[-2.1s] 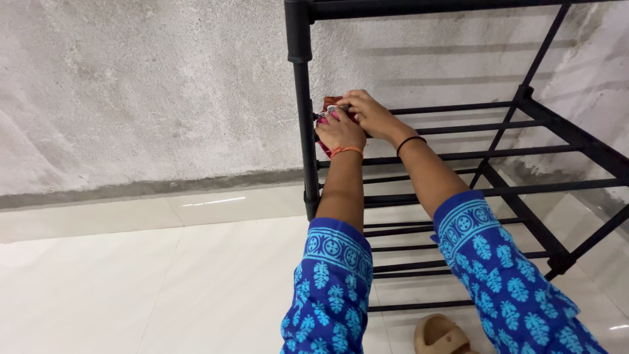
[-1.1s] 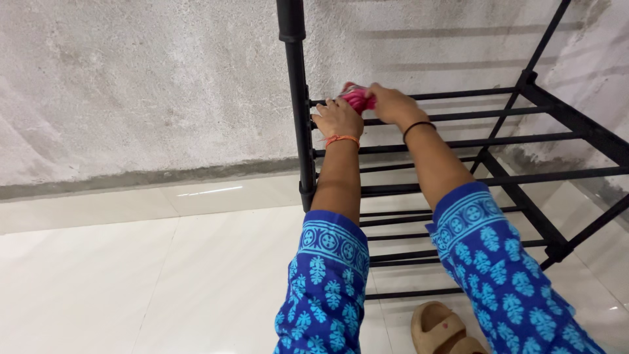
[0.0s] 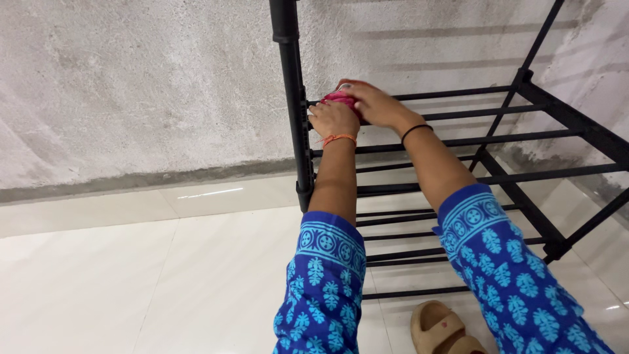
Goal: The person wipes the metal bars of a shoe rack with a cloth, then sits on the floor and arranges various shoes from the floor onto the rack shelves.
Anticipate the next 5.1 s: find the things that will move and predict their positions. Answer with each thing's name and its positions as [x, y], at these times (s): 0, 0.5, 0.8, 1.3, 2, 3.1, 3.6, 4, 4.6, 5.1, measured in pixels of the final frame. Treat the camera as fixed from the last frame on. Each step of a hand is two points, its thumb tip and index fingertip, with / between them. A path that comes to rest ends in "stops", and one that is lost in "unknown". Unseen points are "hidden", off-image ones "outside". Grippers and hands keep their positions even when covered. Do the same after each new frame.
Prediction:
pink patterned cloth: [340, 96] [367, 105] [408, 98] [483, 90] [384, 108] [331, 100] [339, 97] [339, 97] [371, 106] [366, 104]
left hand: [349, 111]/[324, 100] [348, 112]/[340, 105] [350, 113]/[343, 109] [349, 115]/[343, 113] [363, 112]/[364, 85] [362, 104]/[330, 94] [371, 105]/[353, 100] [360, 102]/[336, 94] [361, 108]/[352, 96] [361, 107]/[353, 97]
right hand: [356, 105]/[341, 91] [379, 103]/[378, 99] [421, 97]/[422, 90] [480, 96]/[494, 93] [394, 100]/[387, 83] [394, 100]/[384, 82] [392, 100]/[387, 80] [385, 102]/[375, 86] [382, 103]/[376, 90] [375, 109]/[366, 103]

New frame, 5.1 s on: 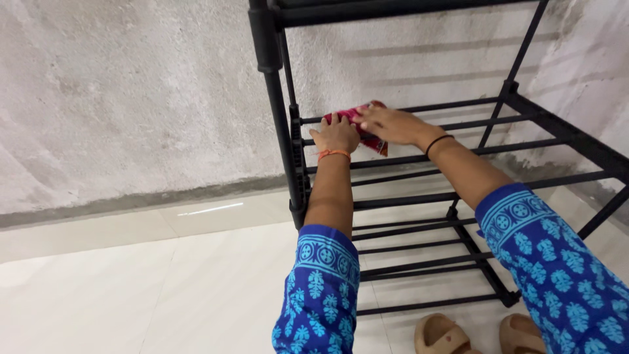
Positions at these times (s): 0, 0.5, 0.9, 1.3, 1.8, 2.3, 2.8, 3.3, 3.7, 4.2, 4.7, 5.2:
pink patterned cloth: [358, 122] [397, 119] [467, 99] [411, 117] [360, 123] [468, 101] [381, 123] [344, 119] [323, 118] [338, 120] [398, 121] [439, 112]
left hand: [353, 126]/[345, 116] [352, 127]/[345, 121] [351, 128]/[345, 123] [352, 128]/[345, 121] [355, 126]/[346, 114] [355, 128]/[346, 123] [360, 129]/[358, 118] [362, 126]/[353, 114] [349, 125]/[326, 116] [357, 126]/[347, 115] stops
right hand: [366, 126]/[358, 121] [398, 123]/[405, 114] [456, 114]/[470, 105] [420, 113]/[427, 115] [376, 124]/[369, 113] [462, 117]/[470, 114] [395, 116]/[388, 106] [375, 124]/[366, 105] [376, 123]/[367, 104] [371, 128]/[354, 115] [407, 120]/[407, 106] [459, 99]/[458, 95]

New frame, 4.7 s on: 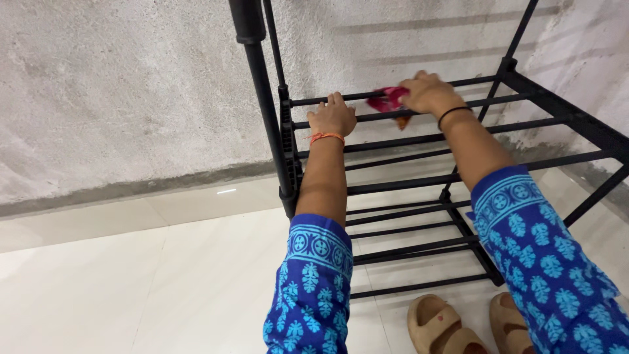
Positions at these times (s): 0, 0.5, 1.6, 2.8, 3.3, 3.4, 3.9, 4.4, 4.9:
pink patterned cloth: [392, 100] [434, 91] [425, 94] [385, 101] [451, 90] [445, 90] [419, 98] [459, 88] [373, 104]
left hand: [352, 109]/[336, 95] [352, 109]/[337, 94] [354, 109]/[339, 94] [352, 110]/[338, 99] [352, 110]/[340, 98] [353, 110]/[341, 98] [376, 119]/[346, 103] [373, 117]/[346, 106] [374, 122]/[347, 104]
right hand: [401, 100]/[401, 84] [454, 77]/[453, 73] [447, 86]/[444, 81] [407, 96]/[402, 93] [470, 90]/[471, 85] [464, 90]/[464, 85] [444, 94]/[435, 90] [477, 90]/[486, 84] [392, 104]/[387, 100]

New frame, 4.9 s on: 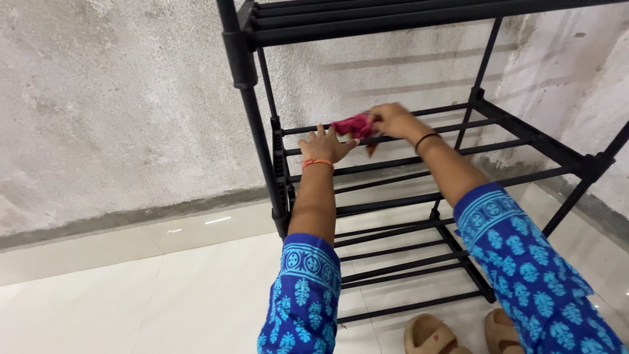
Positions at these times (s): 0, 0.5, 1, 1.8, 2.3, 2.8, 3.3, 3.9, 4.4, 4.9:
pink patterned cloth: [358, 127] [416, 118] [394, 120] [310, 129] [322, 124] [389, 121] [438, 102] [342, 123] [320, 125] [315, 127]
left hand: [359, 144]/[333, 128] [360, 145]/[334, 132] [362, 144]/[335, 130] [341, 132]/[313, 121] [351, 131]/[330, 120] [350, 135]/[334, 128] [350, 133]/[337, 131] [353, 134]/[341, 111] [341, 130]/[321, 121] [335, 132]/[314, 124]
right hand: [375, 127]/[371, 123] [432, 111]/[432, 110] [409, 114]/[409, 112] [368, 123]/[360, 110] [354, 129]/[340, 119] [399, 123]/[396, 111] [440, 115]/[449, 107] [367, 127]/[351, 115] [370, 123]/[356, 107] [367, 125]/[356, 110]

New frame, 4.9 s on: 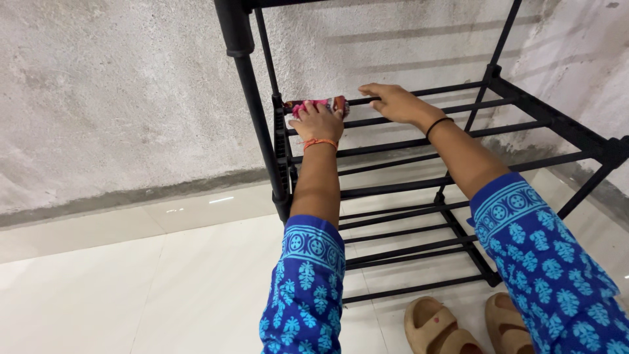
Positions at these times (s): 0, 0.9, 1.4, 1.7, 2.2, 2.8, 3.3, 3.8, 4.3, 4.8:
pink patterned cloth: [317, 106] [347, 109] [356, 110] [405, 103] [443, 92] [410, 99] [369, 102] [373, 102] [366, 131] [363, 129]
left hand: [339, 112]/[317, 103] [347, 113]/[336, 108] [346, 114]/[339, 116] stops
right hand: [372, 105]/[361, 89] [368, 108]/[361, 97] [367, 109]/[364, 98] [412, 99]/[419, 94] [453, 95]/[455, 80] [422, 93]/[421, 87] [385, 98]/[378, 93] [394, 87]/[386, 88] [365, 123]/[360, 111] [367, 124]/[363, 111]

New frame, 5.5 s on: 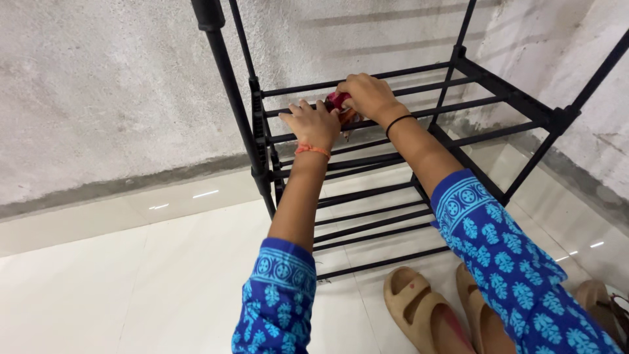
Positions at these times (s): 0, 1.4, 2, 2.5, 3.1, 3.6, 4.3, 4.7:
pink patterned cloth: [341, 106] [361, 102] [372, 101] [443, 88] [339, 101] [376, 99] [440, 83] [343, 106]
left hand: [334, 111]/[317, 103] [326, 117]/[303, 106] [326, 117]/[306, 107] stops
right hand: [346, 105]/[340, 96] [369, 103]/[372, 97] [387, 90]/[387, 91] [451, 83]/[460, 76] [349, 120]/[350, 108] [386, 105]/[383, 101] [449, 85]/[452, 82] [357, 111]/[351, 103]

